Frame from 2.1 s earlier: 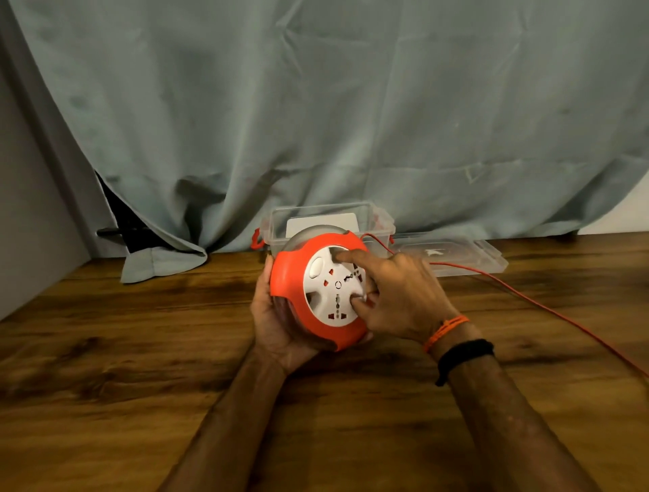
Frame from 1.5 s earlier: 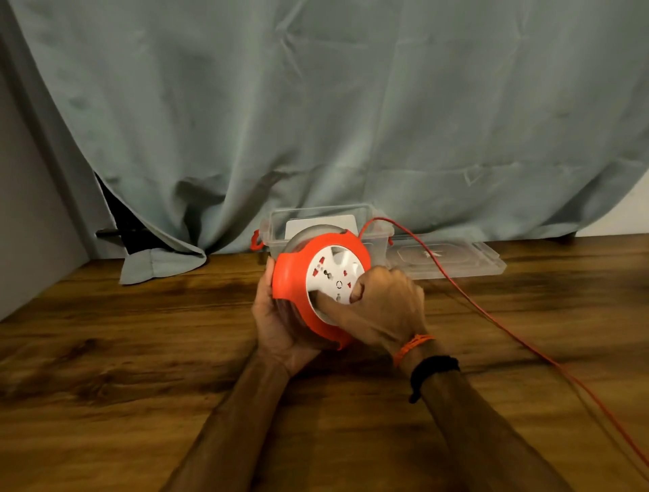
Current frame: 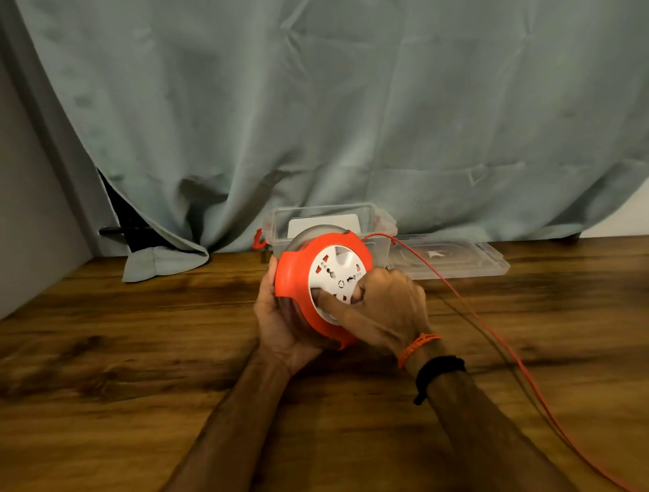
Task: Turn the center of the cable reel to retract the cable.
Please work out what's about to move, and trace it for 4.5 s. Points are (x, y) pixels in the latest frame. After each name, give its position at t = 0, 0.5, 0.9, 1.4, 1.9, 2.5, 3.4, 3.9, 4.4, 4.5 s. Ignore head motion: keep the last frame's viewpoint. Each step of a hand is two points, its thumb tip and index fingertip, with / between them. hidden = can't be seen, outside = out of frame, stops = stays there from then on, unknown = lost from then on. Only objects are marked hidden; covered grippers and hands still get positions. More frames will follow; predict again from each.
right hand: (314, 296)/(358, 299) (355, 300)/(343, 250) (350, 306)/(344, 254) (312, 295)/(361, 303) (352, 302)/(341, 252) (320, 304)/(361, 296) (349, 307)/(346, 253) (332, 313)/(356, 275) (323, 285)/(356, 313) (328, 279)/(360, 288)

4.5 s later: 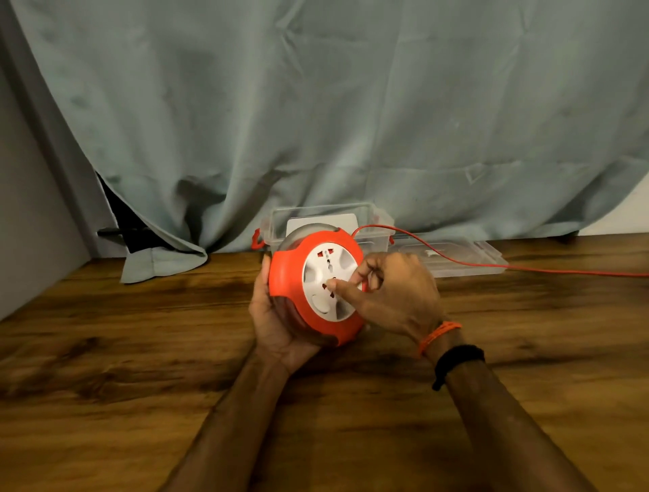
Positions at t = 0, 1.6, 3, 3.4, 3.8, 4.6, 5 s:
right hand: (326, 279)/(358, 287) (339, 294)/(348, 270) (349, 302)/(339, 255) (347, 306)/(341, 255) (327, 307)/(359, 282) (344, 298)/(348, 257) (347, 306)/(347, 258)

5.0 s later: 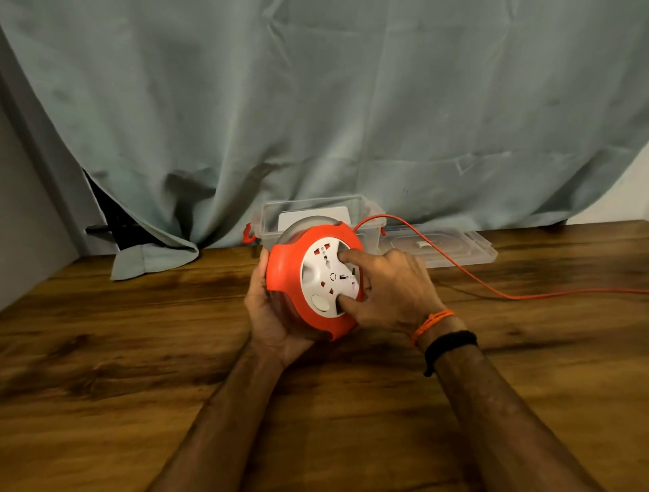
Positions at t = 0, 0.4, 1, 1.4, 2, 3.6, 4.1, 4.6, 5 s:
right hand: (339, 297)/(338, 250) (310, 287)/(342, 296) (341, 293)/(334, 248) (333, 299)/(339, 249) (320, 277)/(349, 276) (335, 296)/(339, 248) (312, 297)/(347, 298) (324, 286)/(344, 275) (337, 299)/(338, 250)

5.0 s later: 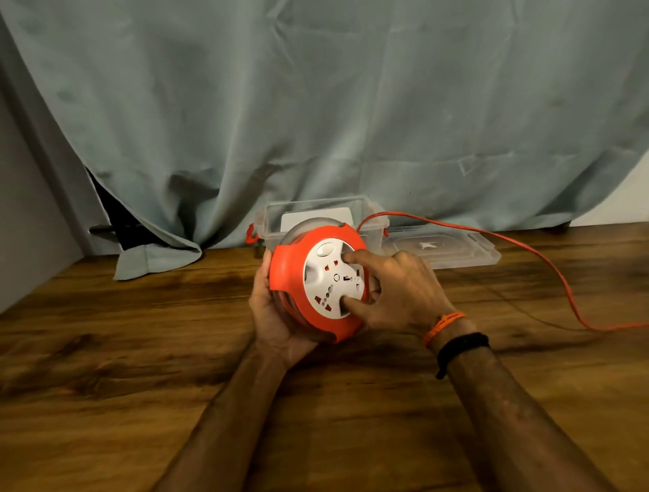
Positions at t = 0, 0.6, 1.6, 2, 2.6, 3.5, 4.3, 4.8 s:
left hand: (275, 252)/(333, 246) (274, 254)/(323, 242) (275, 253)/(330, 249) (277, 254)/(323, 242) (272, 252)/(328, 245) (287, 252)/(319, 242) (272, 249)/(330, 246) (275, 254)/(322, 242)
right hand: (340, 300)/(341, 250) (324, 294)/(351, 303) (337, 304)/(348, 257) (320, 288)/(335, 303) (342, 298)/(344, 254) (316, 271)/(328, 268) (335, 301)/(341, 252) (324, 289)/(354, 296)

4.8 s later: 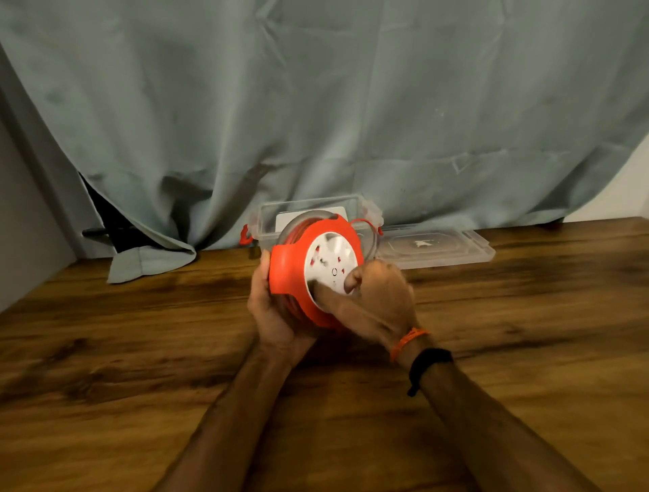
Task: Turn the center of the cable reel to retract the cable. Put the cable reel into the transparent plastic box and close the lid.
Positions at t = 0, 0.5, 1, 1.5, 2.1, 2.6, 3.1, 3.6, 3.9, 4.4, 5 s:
orange and white cable reel: (316, 272) (308, 275) (316, 282) (316, 269) (307, 274) (317, 281) (313, 280) (313, 284) (320, 298) (300, 309) (230, 344)
left hand: (267, 255)/(315, 242) (261, 255)/(315, 243) (272, 250)/(330, 246) (273, 256)/(311, 245) (258, 250)/(313, 239) (270, 255)/(323, 246) (265, 253)/(324, 246) (267, 251)/(337, 250) (276, 253)/(350, 262) (246, 265)/(317, 282) (165, 358)/(167, 325)
right hand: (317, 289)/(347, 296) (325, 277)/(345, 270) (335, 301)/(336, 251) (312, 283)/(339, 297) (328, 288)/(338, 262) (334, 299)/(339, 245) (341, 291)/(338, 248) (356, 242)/(348, 243) (350, 244)/(354, 221) (335, 273)/(339, 249) (261, 309)/(275, 286)

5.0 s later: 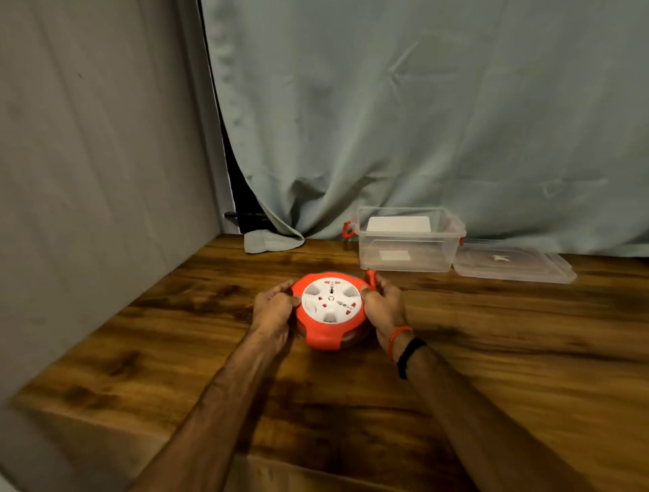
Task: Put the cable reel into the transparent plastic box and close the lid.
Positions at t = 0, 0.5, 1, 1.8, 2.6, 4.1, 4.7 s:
orange and white cable reel: (330, 309) (288, 321) stops
transparent plastic box: (407, 239) (407, 239) (407, 239) (407, 239) (405, 239) (456, 334) (461, 333)
left hand: (299, 305)/(297, 285) (249, 318)/(250, 300) (251, 310)/(245, 305) (364, 247)/(361, 251) (371, 219)/(365, 219) (396, 295)/(381, 288) (274, 262)/(256, 258)
right hand: (362, 285)/(371, 271) (318, 299)/(325, 279) (315, 300)/(322, 290) (441, 253)/(452, 243) (447, 221)/(451, 219) (534, 304)/(538, 292) (358, 265)/(368, 250)

